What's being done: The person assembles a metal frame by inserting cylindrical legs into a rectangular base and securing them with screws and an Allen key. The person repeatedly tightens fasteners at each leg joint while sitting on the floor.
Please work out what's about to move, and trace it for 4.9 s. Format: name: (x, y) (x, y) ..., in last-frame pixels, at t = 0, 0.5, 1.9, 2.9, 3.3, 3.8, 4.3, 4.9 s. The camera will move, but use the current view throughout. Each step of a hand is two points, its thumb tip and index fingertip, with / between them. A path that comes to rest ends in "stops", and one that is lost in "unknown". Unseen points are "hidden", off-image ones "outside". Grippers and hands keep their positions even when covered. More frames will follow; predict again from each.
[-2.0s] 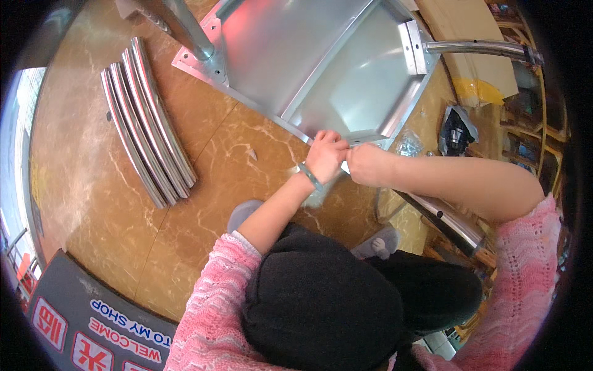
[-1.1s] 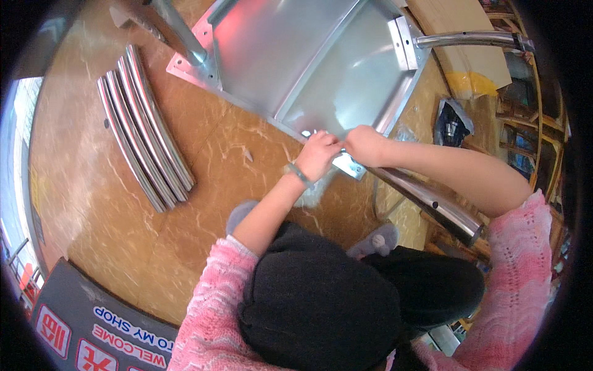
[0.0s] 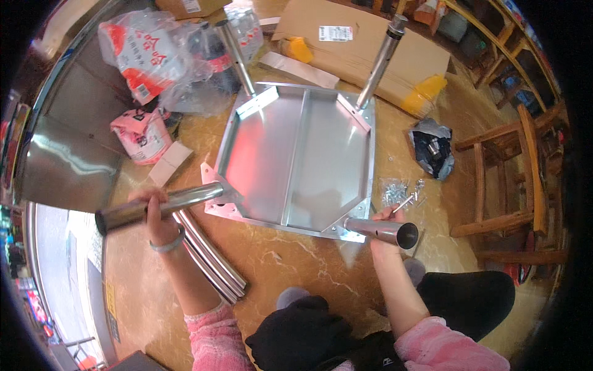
steel table frame with four legs: (296, 158) (293, 159) (301, 154) (302, 166) (321, 170) (323, 175) (300, 184) (277, 182)
metal Allen key: (403, 204) hidden (422, 240) stops
left hand: (153, 198)/(146, 196) (174, 182)/(170, 178) (181, 188)/(174, 185) (239, 243)/(235, 237) (242, 186)/(231, 181) (239, 180)/(229, 171) (235, 255)/(229, 248) (243, 265)/(243, 262)
right hand: (400, 207)/(391, 212) (411, 232)/(404, 232) (369, 250)/(387, 234) (394, 199)/(395, 195) (384, 218)/(383, 223) (368, 232)/(369, 229) (372, 211)/(372, 207) (340, 162)/(339, 164)

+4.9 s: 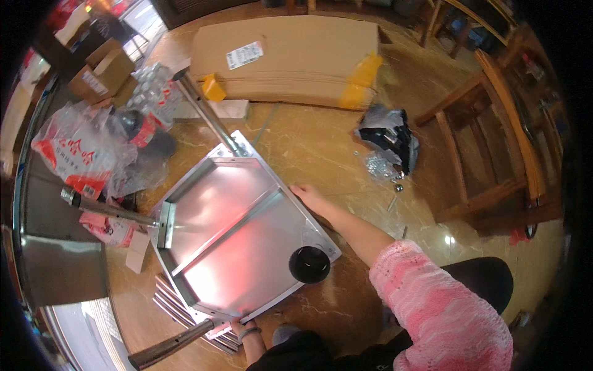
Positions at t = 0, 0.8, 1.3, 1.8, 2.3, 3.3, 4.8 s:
steel table frame with four legs: (236, 232) (233, 224) (238, 220) (246, 218) stops
clear plastic bag of screws: (380, 165) (380, 165) (380, 165) (380, 165) (362, 169) stops
small metal bolt and fittings: hidden hidden hidden (388, 188) (373, 183) (383, 189) (371, 216)
left hand: (234, 315)/(234, 311) (233, 305)/(233, 306) (252, 296)/(255, 291) (294, 297)/(308, 304) (349, 280)/(350, 276) (360, 217)/(366, 216) (363, 208)/(367, 212)
right hand: (288, 193)/(291, 193) (401, 215)/(401, 211) (394, 184)/(397, 181) (386, 193)/(389, 186) (370, 189)/(371, 186) (379, 192)/(380, 188) (384, 204)/(382, 201)

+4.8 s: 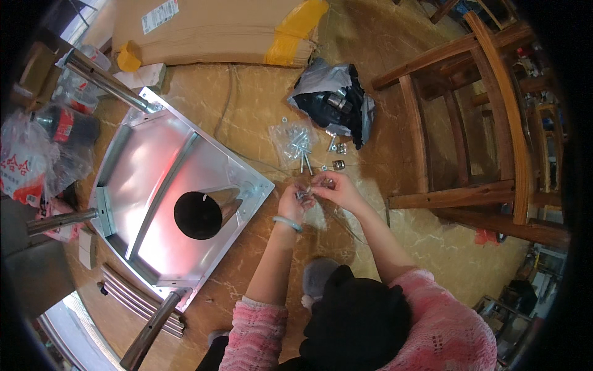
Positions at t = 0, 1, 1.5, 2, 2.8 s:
left hand: (295, 185)/(301, 189) (212, 293)/(212, 296) (246, 270)/(247, 266) (263, 272)/(267, 268) (288, 258)/(292, 254)
right hand: (322, 181)/(320, 177) (346, 146)/(348, 138) (314, 154)/(311, 143) (306, 138)/(307, 133) (307, 151)/(301, 141)

